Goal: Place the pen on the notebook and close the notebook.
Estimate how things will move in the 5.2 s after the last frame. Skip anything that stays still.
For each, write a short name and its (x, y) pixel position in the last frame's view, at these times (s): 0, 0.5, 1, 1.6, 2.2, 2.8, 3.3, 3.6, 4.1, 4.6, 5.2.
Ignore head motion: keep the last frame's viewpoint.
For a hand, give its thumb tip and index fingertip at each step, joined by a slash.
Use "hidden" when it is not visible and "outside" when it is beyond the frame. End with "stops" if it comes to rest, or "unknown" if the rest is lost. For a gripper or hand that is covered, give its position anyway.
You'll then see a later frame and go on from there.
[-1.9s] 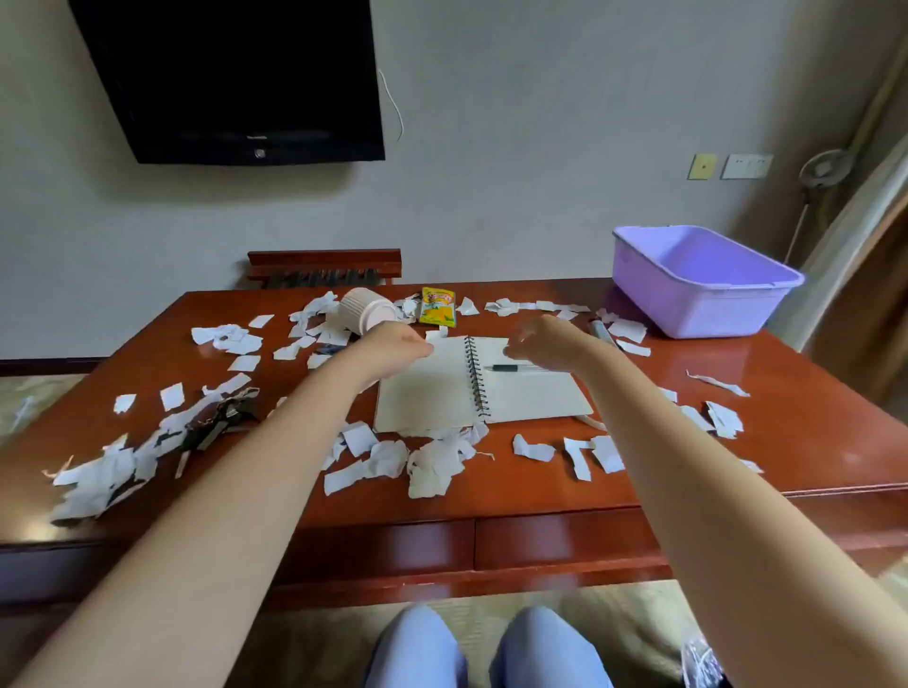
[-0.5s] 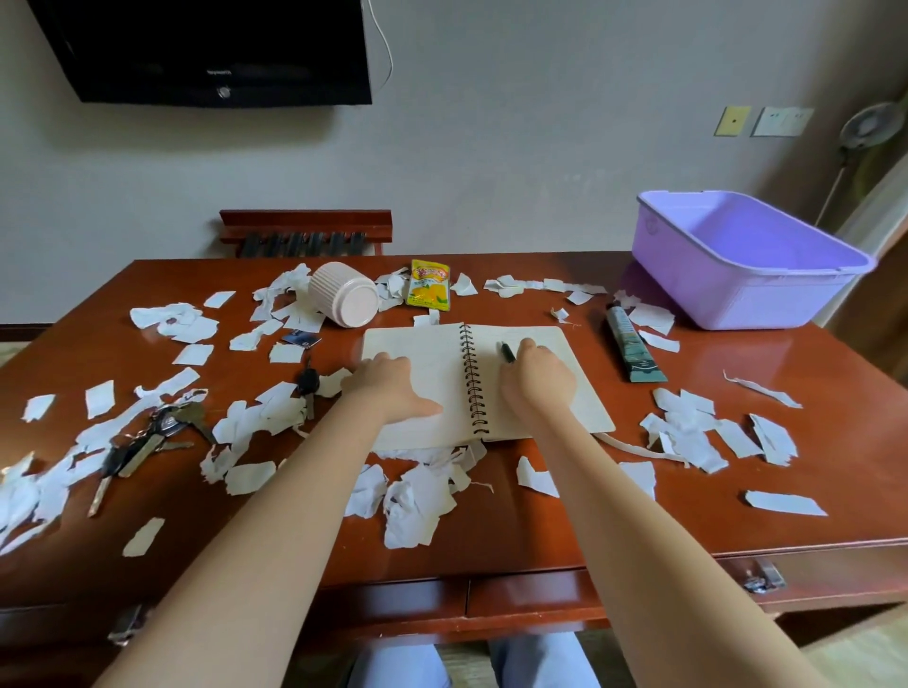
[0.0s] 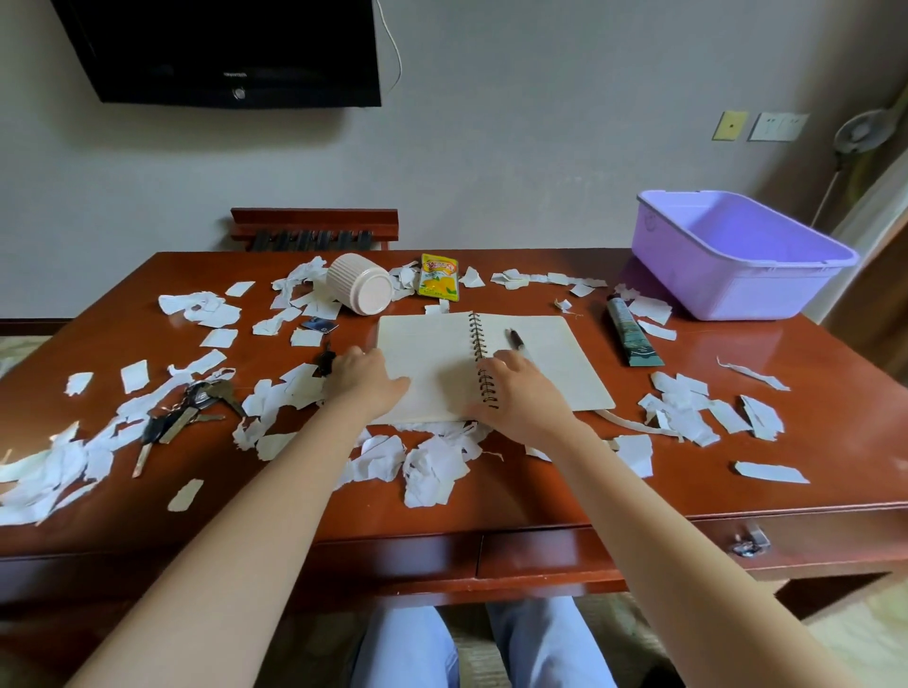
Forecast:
purple spiral notebook: (484, 363) (484, 359) (484, 359) (484, 360) (485, 360) (504, 348) (539, 353) (531, 363) (527, 360) (526, 354) (518, 280)
left hand: (406, 372)/(375, 362) (383, 367)/(362, 380) (389, 370)/(375, 387) (384, 370)/(374, 380) (349, 375)/(348, 387) (421, 279)/(437, 302) (547, 309)/(549, 342) (550, 350)/(538, 377) (506, 356)/(482, 350) (523, 345)/(520, 350) (518, 286)/(495, 286)
right hand: (461, 404)/(477, 356) (448, 396)/(462, 387) (446, 399)/(470, 387) (424, 403)/(460, 376) (358, 398)/(384, 380) (445, 319)/(448, 311) (610, 349)/(624, 321) (597, 386)/(610, 376) (546, 381)/(579, 385) (546, 366)/(582, 380) (569, 295)/(598, 278)

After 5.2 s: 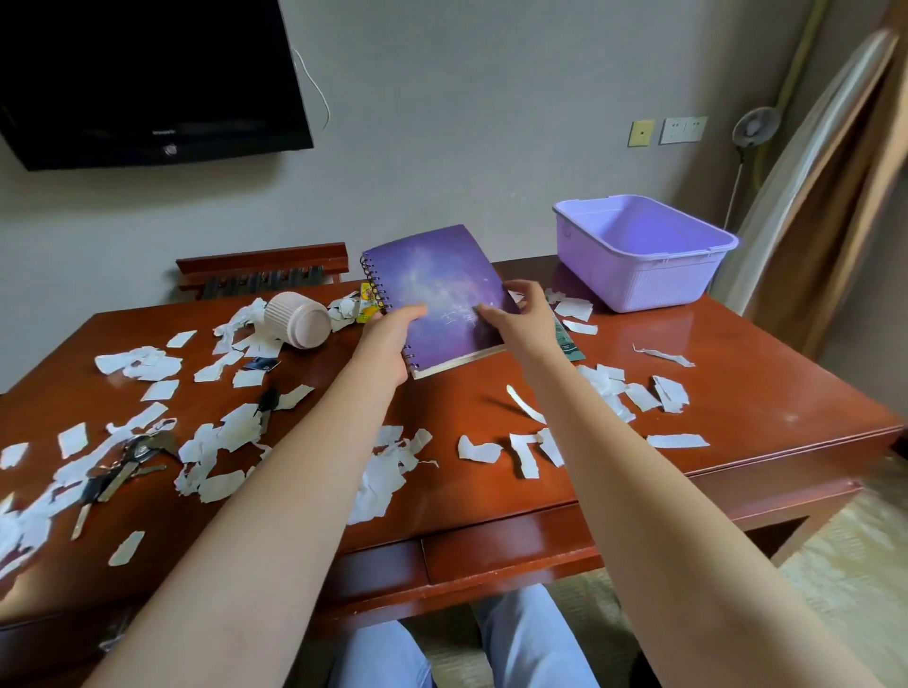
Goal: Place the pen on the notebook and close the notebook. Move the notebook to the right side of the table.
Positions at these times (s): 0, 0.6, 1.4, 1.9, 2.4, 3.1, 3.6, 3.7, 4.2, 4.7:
purple spiral notebook: (440, 298) (603, 290) (725, 373) (695, 358) (689, 354) (738, 353) stops
left hand: (431, 304)/(416, 307) (626, 309)/(597, 296) (756, 390)/(731, 374) (718, 367)/(700, 354) (705, 353)/(692, 345) (489, 326)/(486, 329) (320, 336)/(324, 346) (299, 332)/(295, 336) (272, 319)/(277, 337) (275, 301)/(281, 330)
right hand: (478, 306)/(504, 288) (690, 309)/(730, 305) (836, 383)/(876, 370) (766, 364)/(798, 365) (761, 357)/(775, 356) (546, 324)/(539, 336) (408, 337)/(410, 334) (375, 334)/(383, 324) (293, 294)/(324, 299) (307, 323)/(327, 310)

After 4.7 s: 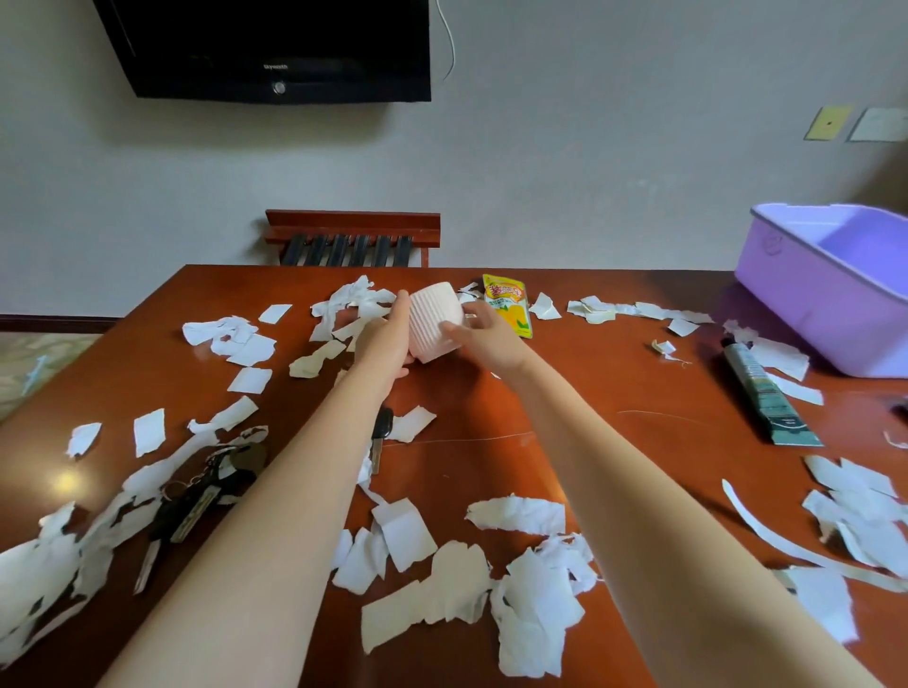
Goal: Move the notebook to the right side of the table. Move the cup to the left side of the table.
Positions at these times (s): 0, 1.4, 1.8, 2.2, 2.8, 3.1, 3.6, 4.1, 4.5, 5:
white ribbed cup: (433, 321) (324, 293) (253, 271) (224, 277) (216, 275) stops
yellow snack bag: (508, 304) (508, 304) (508, 304) (508, 304) (508, 304) (508, 304) (508, 304) (512, 302) (510, 283) (629, 287)
dark green tube: (768, 393) (768, 393) (768, 393) (768, 393) (768, 393) (768, 393) (768, 393) (768, 393) (768, 393) (757, 370)
left hand: (401, 292)/(395, 324) (270, 243)/(283, 280) (200, 229)/(213, 263) (181, 239)/(186, 265) (238, 248)/(241, 253) (386, 269)/(391, 288) (516, 294)/(483, 294) (520, 310)/(479, 285) (514, 293)/(492, 284) (638, 300)/(614, 290)
right hand: (436, 325)/(456, 309) (318, 271)/(347, 275) (240, 244)/(269, 256) (209, 248)/(238, 257) (282, 238)/(279, 239) (427, 258)/(420, 263) (557, 343)/(572, 338) (555, 341)/(573, 321) (579, 341)/(587, 321) (759, 376)/(786, 367)

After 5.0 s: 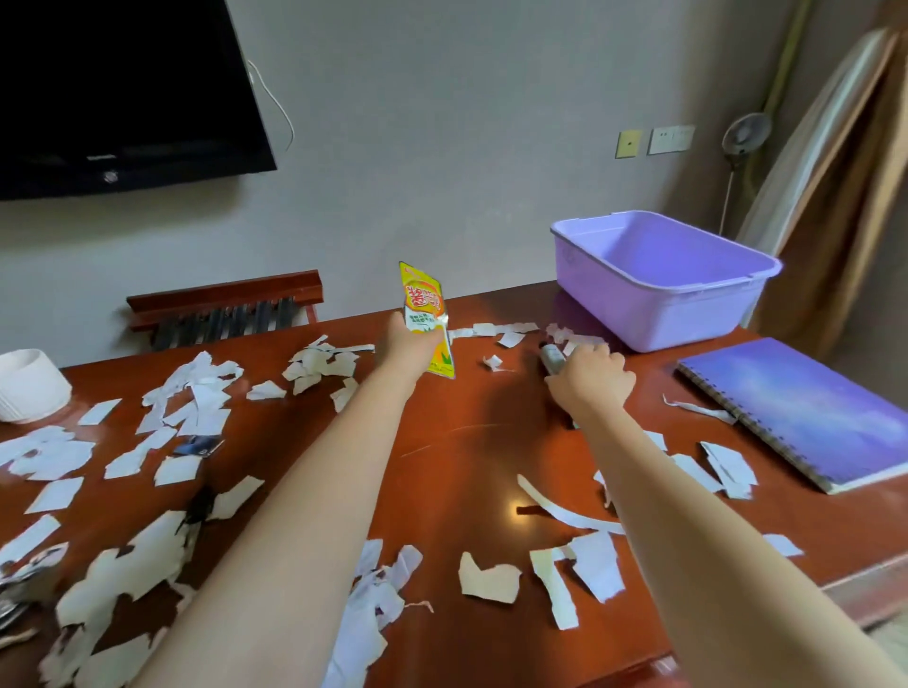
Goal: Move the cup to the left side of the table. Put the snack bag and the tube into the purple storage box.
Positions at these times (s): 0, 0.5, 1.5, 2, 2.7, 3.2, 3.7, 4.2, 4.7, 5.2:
yellow snack bag: (426, 318) (485, 320) (609, 206) (643, 273) stops
dark green tube: (558, 366) (569, 330) (683, 227) (665, 277) (675, 275) hidden hidden hidden hidden hidden
black-headed key with blue tag: (199, 496) (199, 496) (199, 496) (199, 496) (199, 496) (199, 496) (199, 496) (199, 496) (199, 496) (218, 478)
left hand: (440, 327)/(424, 322) (502, 328)/(481, 320) (610, 216)/(597, 213) (638, 270)/(623, 279) (649, 239)/(646, 263) (602, 225)/(612, 227) (330, 401)/(333, 392) (101, 534)/(109, 551) (109, 476)/(116, 473) (142, 467)/(127, 430)
right hand: (559, 371)/(583, 357) (558, 340)/(586, 332) (677, 226)/(678, 229) (668, 282)/(675, 284) (672, 252)/(663, 263) (658, 227)/(642, 215) (464, 392)/(460, 381) (247, 511)/(256, 493) (171, 478)/(223, 453) (204, 437)/(217, 430)

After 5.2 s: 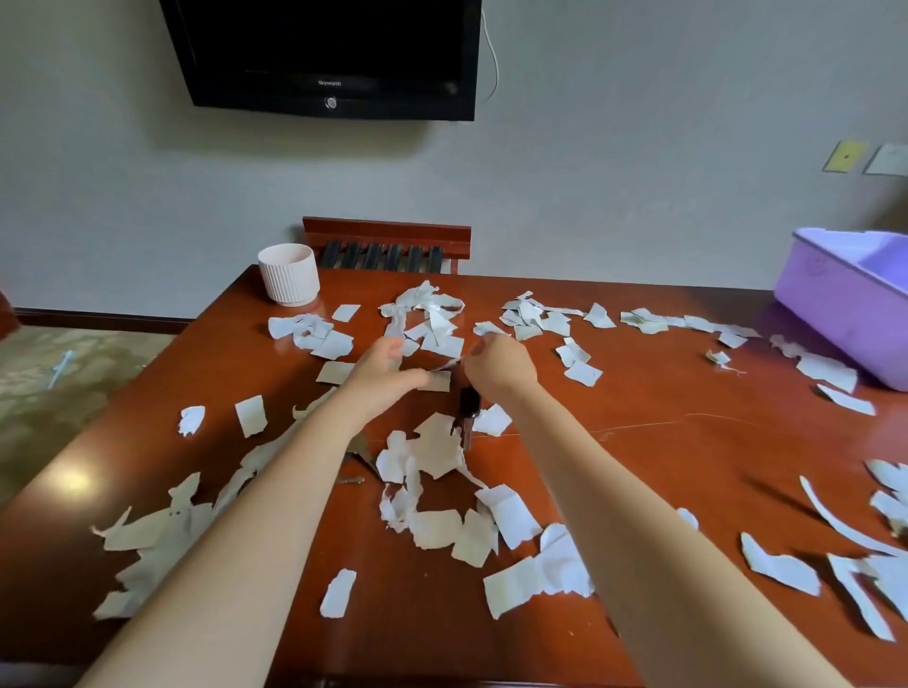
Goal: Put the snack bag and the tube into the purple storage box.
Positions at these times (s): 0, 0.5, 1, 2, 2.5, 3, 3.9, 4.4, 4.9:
black-headed key with blue tag: (467, 397) (454, 358) (338, 362) (258, 377) (266, 352) (483, 318) outside outside outside
bunch of keys: (357, 454) (357, 454) (357, 454) (322, 496) (344, 437) (665, 402) outside outside outside
left hand: (430, 369)/(407, 334) (465, 345)/(457, 344) (367, 357)/(374, 366) (279, 387)/(281, 389) (291, 361)/(291, 354) (500, 326)/(485, 324) outside outside outside
right hand: (472, 357)/(473, 354) (449, 298)/(446, 302) (383, 321)/(383, 318) (301, 452)/(333, 434) (347, 369)/(353, 374) (632, 312)/(628, 326) outside outside outside

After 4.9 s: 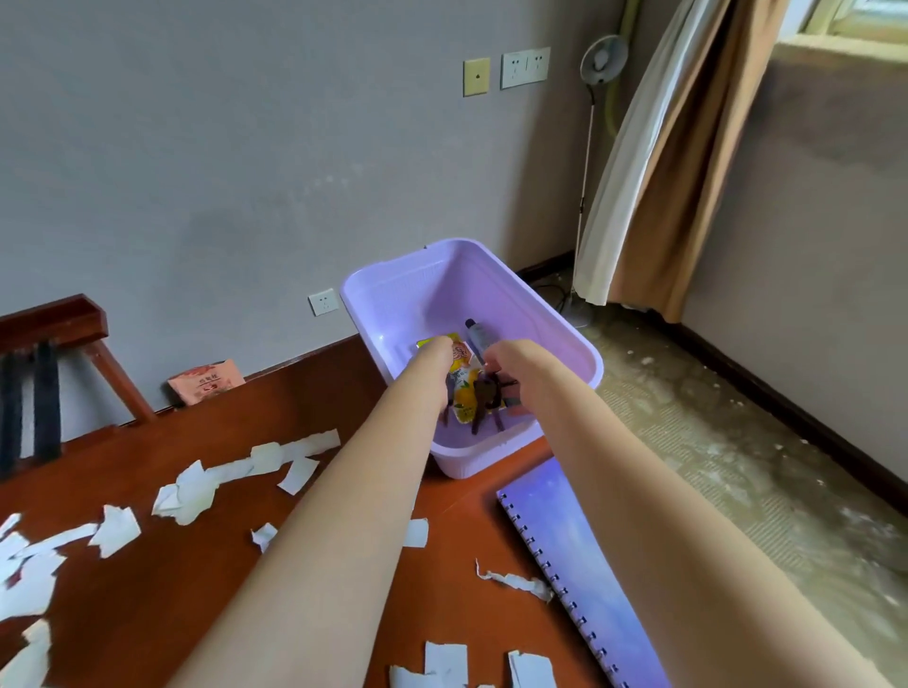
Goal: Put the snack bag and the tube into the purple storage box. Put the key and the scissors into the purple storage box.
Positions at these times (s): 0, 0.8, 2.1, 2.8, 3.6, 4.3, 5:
black-headed key with blue tag: (448, 390) (426, 430) hidden hidden hidden hidden hidden
bunch of keys: (491, 394) (476, 424) hidden hidden hidden hidden hidden
left hand: (456, 348)/(457, 358) (383, 306)/(378, 312) outside outside outside outside outside
right hand: (485, 360)/(482, 370) (452, 312)/(438, 311) outside outside outside outside/(432, 618) outside/(398, 675)

